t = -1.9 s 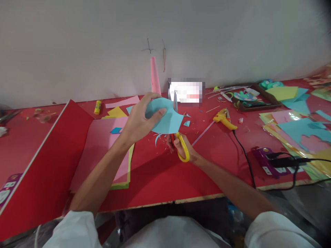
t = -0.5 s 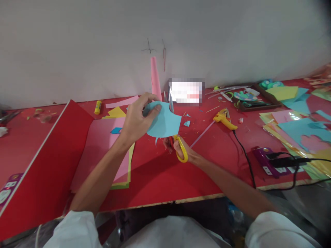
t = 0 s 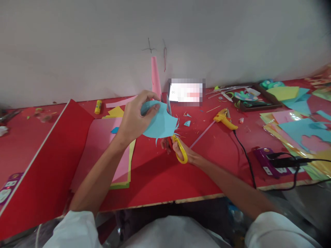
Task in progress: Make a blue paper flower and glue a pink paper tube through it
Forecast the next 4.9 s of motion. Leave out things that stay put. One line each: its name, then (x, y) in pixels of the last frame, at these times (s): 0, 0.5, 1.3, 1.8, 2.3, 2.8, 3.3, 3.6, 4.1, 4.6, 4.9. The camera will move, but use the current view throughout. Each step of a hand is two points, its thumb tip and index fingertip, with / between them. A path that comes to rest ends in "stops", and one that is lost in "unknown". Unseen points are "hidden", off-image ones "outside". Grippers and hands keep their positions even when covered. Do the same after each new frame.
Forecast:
blue paper flower cutout: (161, 122) (161, 124) (158, 123) (156, 124) (156, 125) (156, 125) (156, 125) (157, 124) (161, 122) (164, 121) (165, 122)
left hand: (156, 106)/(159, 103) (158, 107)/(157, 108) (158, 107)/(157, 112) (156, 105)/(155, 110) (155, 106)/(153, 112) (151, 108)/(151, 114) (154, 106)/(153, 112) (156, 105)/(155, 112) (159, 104)/(157, 112) stops
right hand: (173, 144)/(163, 145) (173, 143)/(166, 144) (175, 142)/(166, 144) (174, 144)/(165, 145) (173, 144)/(165, 146) (170, 144)/(167, 147) stops

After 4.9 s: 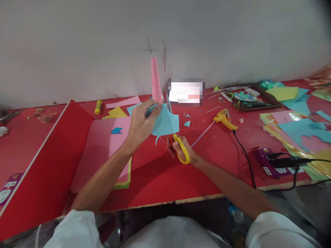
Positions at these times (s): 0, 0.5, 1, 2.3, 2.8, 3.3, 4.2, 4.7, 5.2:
blue paper flower cutout: (165, 122) (167, 123) (170, 122) (178, 114) (161, 95) (179, 116) (157, 88) (152, 81) (158, 86)
scissors with yellow and red handles: (174, 135) (175, 137) (175, 137) (201, 123) (181, 129) (199, 122) (188, 126) (174, 131) (173, 131)
left hand: (160, 106)/(158, 114) (161, 107)/(160, 114) (161, 107)/(160, 116) (179, 127)/(173, 126) (164, 106)/(158, 105) (174, 125)/(166, 127) (165, 107)/(158, 115) (160, 103)/(153, 113) (159, 107)/(152, 117)
right hand: (174, 142)/(169, 147) (173, 142)/(169, 148) (173, 142)/(170, 147) (182, 126)/(187, 132) (176, 136)/(173, 137) (176, 128)/(181, 132) (178, 135)/(178, 139) (173, 142)/(169, 144) (172, 142)/(170, 144)

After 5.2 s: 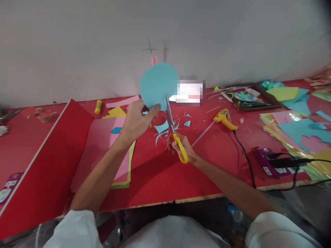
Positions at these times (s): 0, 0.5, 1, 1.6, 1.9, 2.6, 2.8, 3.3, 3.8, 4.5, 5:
blue paper flower cutout: (159, 85) (161, 87) (158, 90) (156, 88) (151, 83) (149, 74) (136, 59) (170, 102) (172, 122) (171, 117) (175, 118)
scissors with yellow and red handles: (173, 131) (174, 130) (175, 130) (176, 129) (173, 131) (174, 129) (166, 129) (148, 148) stops
left hand: (159, 107)/(153, 117) (162, 108)/(157, 119) (166, 109)/(163, 121) (164, 108)/(162, 119) (160, 105)/(151, 115) (151, 94)/(139, 108) (144, 90)/(132, 110) (168, 114)/(162, 121) (170, 133)/(168, 135) (158, 118)/(155, 120) (160, 119)/(156, 112)
right hand: (172, 142)/(170, 144) (173, 142)/(169, 144) (173, 141)/(169, 143) (174, 140)/(170, 142) (172, 142)/(167, 142) (169, 138)/(169, 140) (162, 139)/(169, 138) (175, 129)/(169, 129) (175, 127)/(175, 119) (184, 118)/(188, 115) (187, 116)/(193, 118)

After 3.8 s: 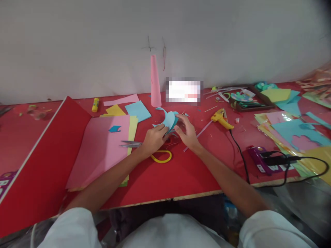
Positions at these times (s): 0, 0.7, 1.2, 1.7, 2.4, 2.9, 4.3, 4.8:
left hand: (168, 132)/(166, 134) (156, 117)/(153, 119) (158, 118)/(155, 111) (155, 117)/(154, 110) (156, 117)/(155, 110) (155, 118)/(155, 110) (153, 116)/(154, 114) (152, 120)/(154, 119)
right hand: (174, 126)/(173, 118) (182, 117)/(186, 115) (185, 115)/(191, 118) (186, 115)/(191, 118) (186, 114)/(191, 118) (185, 115)/(191, 118) (189, 112)/(191, 119) (195, 110)/(195, 115)

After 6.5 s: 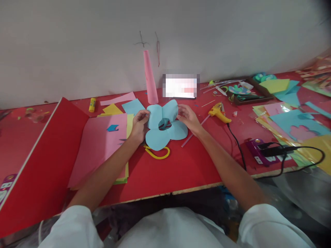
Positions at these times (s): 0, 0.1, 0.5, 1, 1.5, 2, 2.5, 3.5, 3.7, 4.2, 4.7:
blue paper flower cutout: (165, 125) (165, 125) (167, 119) (166, 117) (167, 117) (166, 116) (166, 116) (167, 114) (167, 114) (166, 115) (172, 118)
left hand: (151, 115)/(148, 115) (151, 115)/(147, 115) (156, 115)/(154, 110) (155, 115)/(155, 116) (155, 116)/(153, 116) (155, 117)/(153, 114) (154, 117)/(152, 115) (152, 115)/(151, 120) (151, 115)/(150, 119) (152, 114)/(150, 119) (159, 119)/(165, 126)
right hand: (175, 116)/(178, 107) (175, 117)/(178, 105) (179, 113)/(181, 110) (176, 117)/(174, 116) (178, 116)/(175, 116) (178, 114)/(178, 114) (177, 114)/(178, 114) (179, 112)/(183, 117) (179, 112)/(184, 118) (178, 114)/(183, 119) (174, 115)/(179, 121)

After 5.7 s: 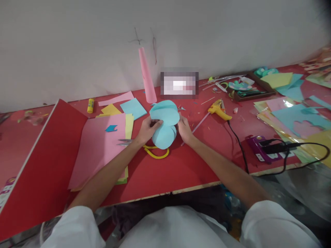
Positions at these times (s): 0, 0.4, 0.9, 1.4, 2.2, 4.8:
blue paper flower cutout: (164, 124) (164, 122) (165, 128) (164, 126) (164, 123) (155, 131)
black power cord: (308, 143) (308, 143) (308, 143) (308, 143) (308, 143) (262, 131)
left hand: (164, 121)/(159, 123) (163, 120)/(156, 124) (154, 117)/(159, 120) (159, 118)/(157, 115) (154, 119)/(153, 121) (247, 148)/(249, 153)
right hand: (175, 114)/(168, 122) (167, 120)/(167, 120) (173, 118)/(170, 120) (168, 119)/(168, 118) (170, 118)/(169, 114) (302, 113)/(295, 106)

